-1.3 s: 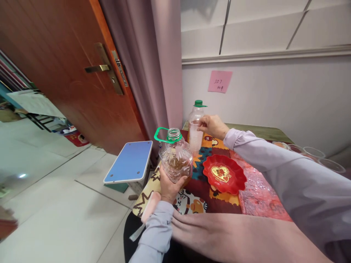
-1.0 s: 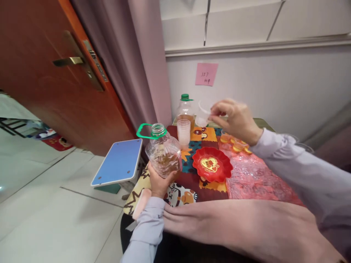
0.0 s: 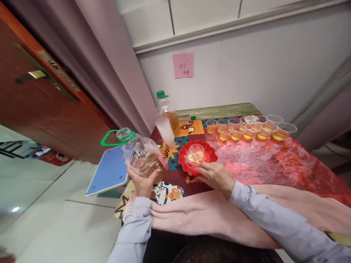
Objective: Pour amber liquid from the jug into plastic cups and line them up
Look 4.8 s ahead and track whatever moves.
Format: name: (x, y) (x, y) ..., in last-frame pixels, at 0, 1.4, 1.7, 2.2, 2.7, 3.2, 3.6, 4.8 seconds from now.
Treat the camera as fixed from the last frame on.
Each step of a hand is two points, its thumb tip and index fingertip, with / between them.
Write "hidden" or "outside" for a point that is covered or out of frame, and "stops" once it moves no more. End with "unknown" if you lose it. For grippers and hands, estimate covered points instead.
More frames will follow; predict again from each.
open clear plastic jug with green handle: (143, 157) (160, 163) (161, 164) (162, 164) (162, 164) (163, 163) stops
left hand: (159, 168)/(131, 160) (161, 178)/(150, 155) (156, 182)/(148, 157) (155, 180)/(149, 155) (154, 179)/(149, 155) (155, 178)/(152, 153) (155, 177)/(152, 153) unknown
right hand: (198, 173)/(199, 172) (174, 176)/(177, 157) (174, 175)/(177, 158) (175, 175)/(181, 156) (174, 176)/(179, 156) stops

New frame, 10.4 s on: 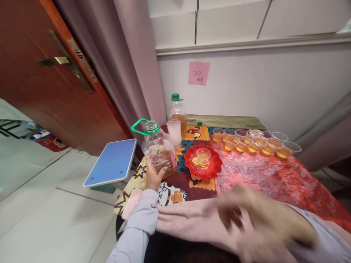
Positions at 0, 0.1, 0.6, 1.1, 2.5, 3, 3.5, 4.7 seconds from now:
clear plastic cup: (203, 156) (203, 156) (202, 155) (213, 135) (220, 142) stops
clear plastic cup: hidden hidden hidden hidden hidden (173, 127) (173, 110) (203, 157)
right hand: (215, 198)/(204, 185) (211, 169)/(207, 160) (199, 158)/(203, 149) (210, 136)/(215, 131) (193, 125)/(192, 122) (176, 128)/(176, 132) (178, 114)/(178, 115) (198, 172)/(196, 174)

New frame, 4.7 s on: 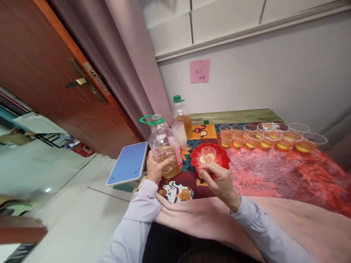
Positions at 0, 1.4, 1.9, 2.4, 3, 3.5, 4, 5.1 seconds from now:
right hand: (201, 170)/(199, 172) (188, 177)/(195, 154) (189, 175)/(195, 154) (191, 170)/(194, 153) (190, 174)/(193, 155) (190, 173)/(195, 155) stops

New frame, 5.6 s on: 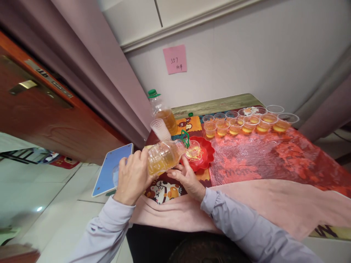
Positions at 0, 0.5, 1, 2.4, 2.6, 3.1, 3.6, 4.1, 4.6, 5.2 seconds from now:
open clear plastic jug with green handle: (160, 158) (160, 157) (160, 158) (160, 158) (160, 158) (160, 158) (148, 149) (145, 154) stops
left hand: (154, 170)/(149, 151) (153, 171)/(150, 151) (155, 171)/(149, 151) (154, 171)/(148, 152) (153, 172)/(148, 152) (154, 172)/(147, 152) (155, 162)/(137, 151) (158, 162)/(136, 158) (160, 164)/(139, 158) (160, 163)/(139, 157)
right hand: (172, 173)/(180, 152) (171, 173)/(179, 152) (171, 173)/(179, 152) (171, 174)/(178, 153) (171, 173)/(178, 153) (171, 174)/(177, 153) (171, 173)/(172, 164) (160, 202)/(161, 202) (192, 151)/(195, 139) (192, 148)/(197, 137)

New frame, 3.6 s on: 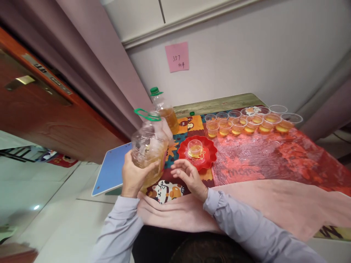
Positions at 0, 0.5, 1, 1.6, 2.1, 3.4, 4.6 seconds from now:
clear plastic cup: (195, 149) (195, 149) (194, 149) (199, 142) (289, 133) (289, 136) (289, 136)
clear plastic cup: hidden hidden hidden hidden hidden (158, 127) (191, 144)
left hand: (157, 161)/(139, 150) (159, 162)/(137, 157) (162, 163)/(140, 157) stops
right hand: (174, 173)/(175, 164) (162, 202)/(163, 202) (194, 150)/(198, 138) (194, 147)/(200, 136) (280, 133)/(299, 128) (160, 127)/(157, 125) (194, 145)/(195, 147)

